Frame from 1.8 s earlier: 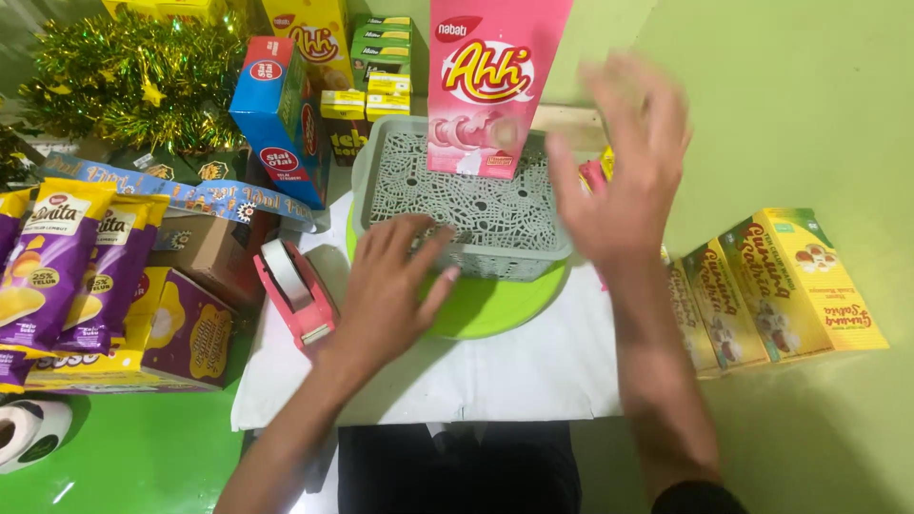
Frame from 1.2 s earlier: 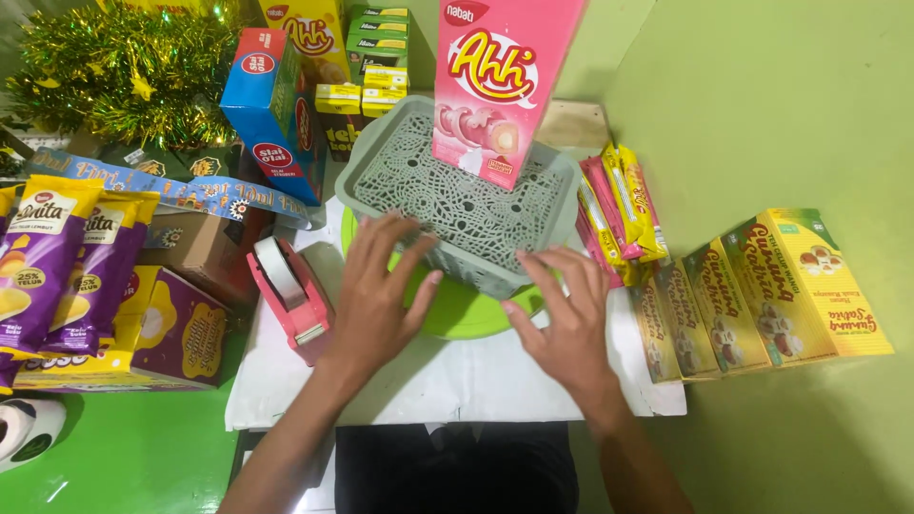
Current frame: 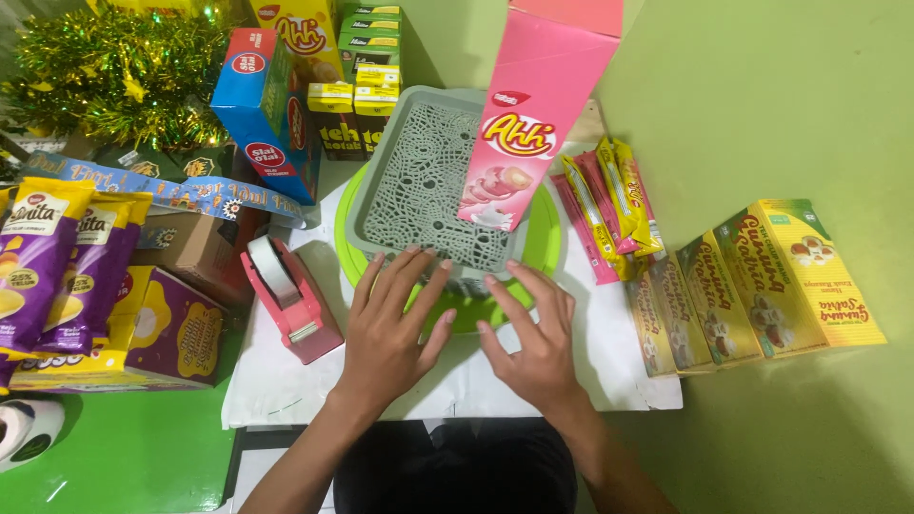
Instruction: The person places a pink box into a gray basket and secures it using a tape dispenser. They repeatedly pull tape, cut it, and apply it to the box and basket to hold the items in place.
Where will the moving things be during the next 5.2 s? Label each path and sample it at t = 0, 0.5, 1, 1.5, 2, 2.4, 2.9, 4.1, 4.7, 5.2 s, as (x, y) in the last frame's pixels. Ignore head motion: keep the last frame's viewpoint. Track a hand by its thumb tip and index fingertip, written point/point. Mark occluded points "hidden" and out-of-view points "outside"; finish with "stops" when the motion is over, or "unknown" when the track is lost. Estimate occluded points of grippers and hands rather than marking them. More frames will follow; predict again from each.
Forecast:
pink Ahh snack box: (528, 117) (507, 124) (507, 137) stops
strip of clear tape: hidden hidden hidden hidden hidden hidden (289, 323) (307, 337) stops
left hand: (456, 306)/(452, 265) (423, 293)/(416, 261) (262, 317)/(270, 321) (292, 319)/(304, 320) (272, 308)/(297, 312) (254, 305)/(290, 315) (269, 313)/(296, 324) (310, 340)/(304, 327) (310, 341)/(305, 328) (305, 348)/(301, 331)
right hand: (483, 321)/(486, 279) (451, 332)/(452, 295) (403, 367)/(398, 350) (334, 376)/(328, 358) (328, 351)/(322, 331) (305, 327)/(301, 330) (299, 318)/(294, 332) (311, 340)/(305, 348) stops

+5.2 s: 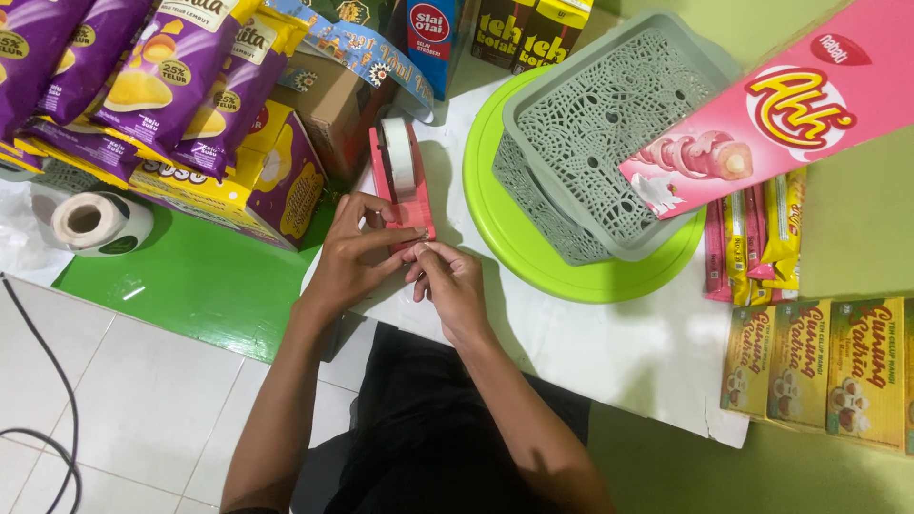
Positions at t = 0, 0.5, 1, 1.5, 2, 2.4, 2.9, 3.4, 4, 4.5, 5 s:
pink Ahh snack box: (793, 106) (793, 106) (793, 106) (793, 106) (793, 106) (793, 106) (813, 89) (807, 81) (809, 71) (849, 73) (849, 73)
gray lattice basket: (618, 140) (618, 140) (618, 140) (618, 140) (618, 140) (618, 140) (632, 125) (636, 142) (648, 141) stops
round lime green turntable: (584, 184) (584, 184) (584, 184) (584, 184) (584, 184) (584, 184) (587, 193) (590, 198) (595, 200) stops
strip of clear tape: (420, 243) (421, 251) (457, 289) (513, 300) (581, 304) (647, 295) (710, 266) (703, 258) (675, 256) (649, 251) (650, 250)
left hand: (413, 250)/(419, 233) (415, 252)/(420, 232) (457, 293)/(461, 278) (508, 297)/(510, 295) (573, 310)/(580, 306) (615, 299)/(642, 287) (607, 276)/(639, 257) (567, 227)/(586, 212) (542, 193)/(556, 182) (635, 272)/(646, 252) (635, 264)/(638, 241)
right hand: (417, 250)/(406, 253) (424, 261)/(411, 263) (475, 310)/(457, 292) (517, 313)/(504, 293) (580, 312)/(590, 286) (651, 298)/(664, 283) (712, 268)/(721, 262) (705, 265)/(722, 254) (685, 264)/(672, 263) (673, 261)/(663, 262) (658, 267)/(680, 230)

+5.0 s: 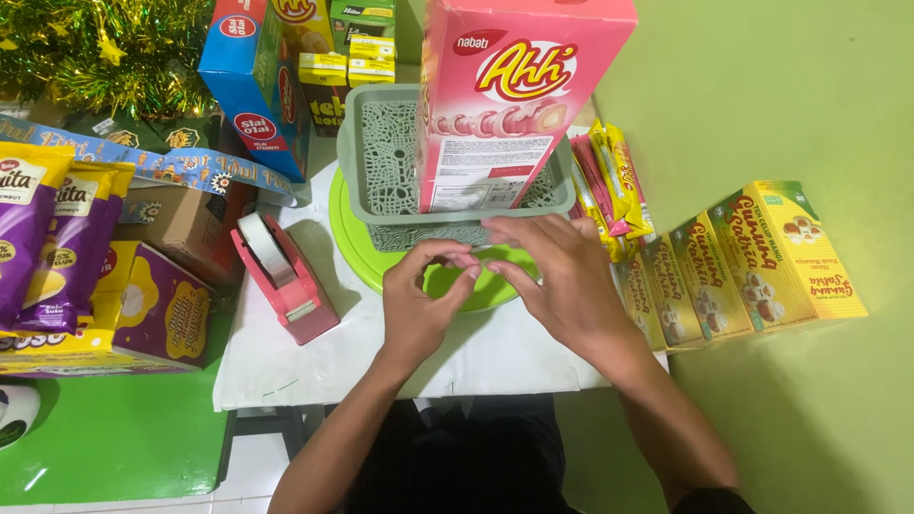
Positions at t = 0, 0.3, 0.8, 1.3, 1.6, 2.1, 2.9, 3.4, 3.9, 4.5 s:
strip of clear tape: (478, 254) (481, 254) (479, 251) (485, 235) (478, 236) (472, 224) (470, 221) (474, 218) stops
left hand: (479, 269)/(470, 250) (466, 265)/(457, 248) (463, 262)/(459, 254) (466, 262)/(469, 249) (449, 264)/(460, 252) (452, 243)/(464, 238) (442, 249)/(461, 231) (449, 253)/(470, 233) (448, 252)/(476, 224) (449, 253)/(475, 225)
right hand: (489, 266)/(485, 232) (499, 262)/(496, 243) (490, 248)/(486, 243) (500, 228)/(498, 226) (496, 222)/(493, 220) (487, 214)/(486, 211) stops

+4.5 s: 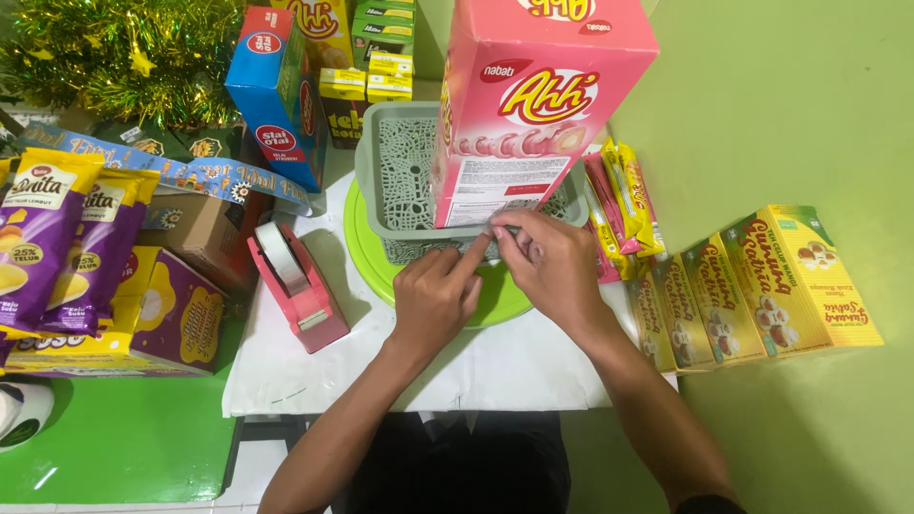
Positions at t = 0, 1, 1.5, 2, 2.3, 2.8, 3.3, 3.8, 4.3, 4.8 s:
left hand: (461, 267)/(487, 240) (469, 268)/(488, 234) (444, 251)/(447, 232) (442, 237)/(415, 148) (444, 237)/(422, 136) (448, 233)/(426, 137) (447, 233)/(425, 139) stops
right hand: (500, 228)/(494, 226) (499, 235)/(489, 228) (494, 236)/(489, 226) (493, 237)/(492, 229) (491, 238)/(492, 231) (491, 238)/(491, 229) (489, 239)/(491, 230) (490, 237)/(493, 227) (485, 252)/(485, 234) (487, 253)/(485, 227)

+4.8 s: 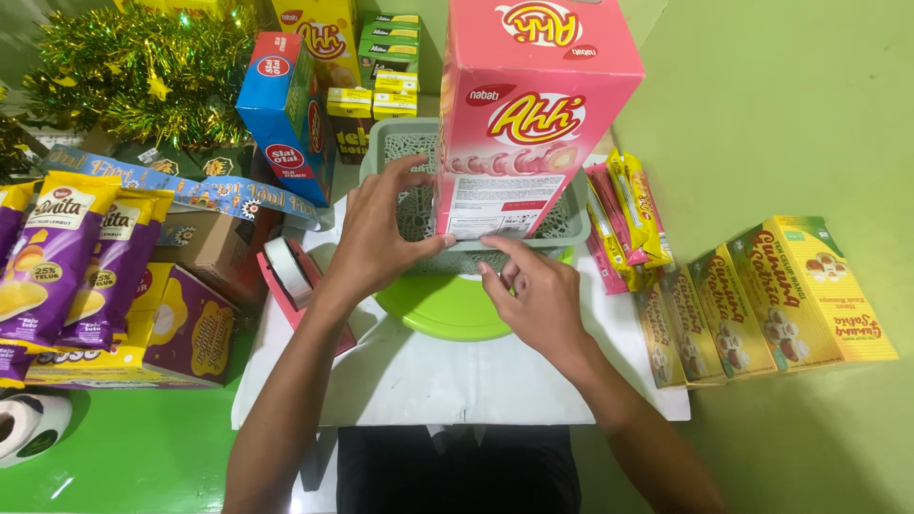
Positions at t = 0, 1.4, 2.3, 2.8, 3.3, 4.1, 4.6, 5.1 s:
left hand: (447, 248)/(428, 161) (440, 249)/(428, 177) (441, 250)/(428, 182) (441, 249)/(428, 181) (440, 252)/(428, 182) (439, 251)/(428, 179) stops
right hand: (486, 267)/(484, 241) (491, 240)/(580, 162) (498, 282)/(485, 243) (494, 280)/(484, 244) (495, 285)/(490, 240) (487, 283)/(481, 243) (483, 284)/(475, 241) (511, 285)/(511, 243)

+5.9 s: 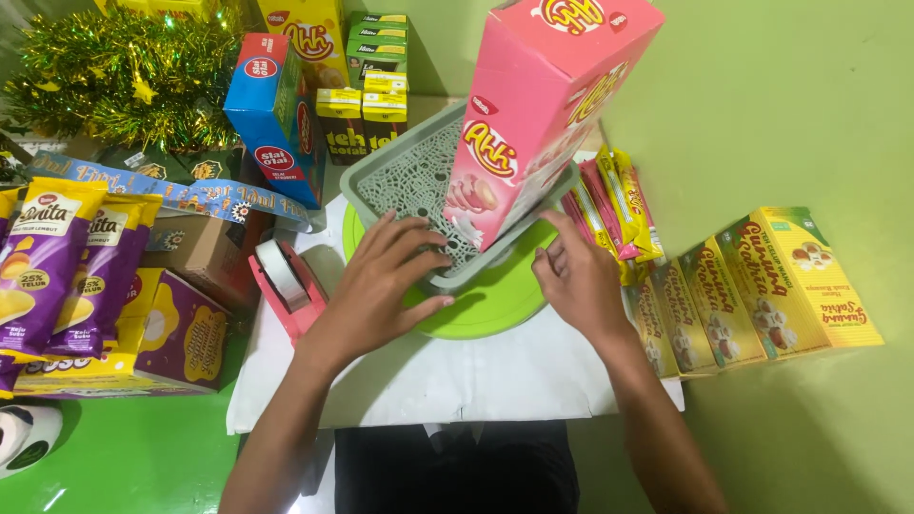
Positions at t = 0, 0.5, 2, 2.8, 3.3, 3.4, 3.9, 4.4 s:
pink Ahh snack box: (537, 121) (548, 124) (548, 112) (554, 111) (547, 111) (544, 110) stops
left hand: (445, 303)/(449, 267) (489, 314)/(497, 272) (452, 205)/(469, 194) (462, 215)/(473, 197) stops
right hand: (544, 254)/(540, 214) (552, 224)/(547, 182) (544, 221)/(539, 180) (542, 220)/(540, 180) (541, 221)/(545, 174) (542, 222)/(544, 177) (547, 223)/(551, 186) (552, 220)/(553, 186)

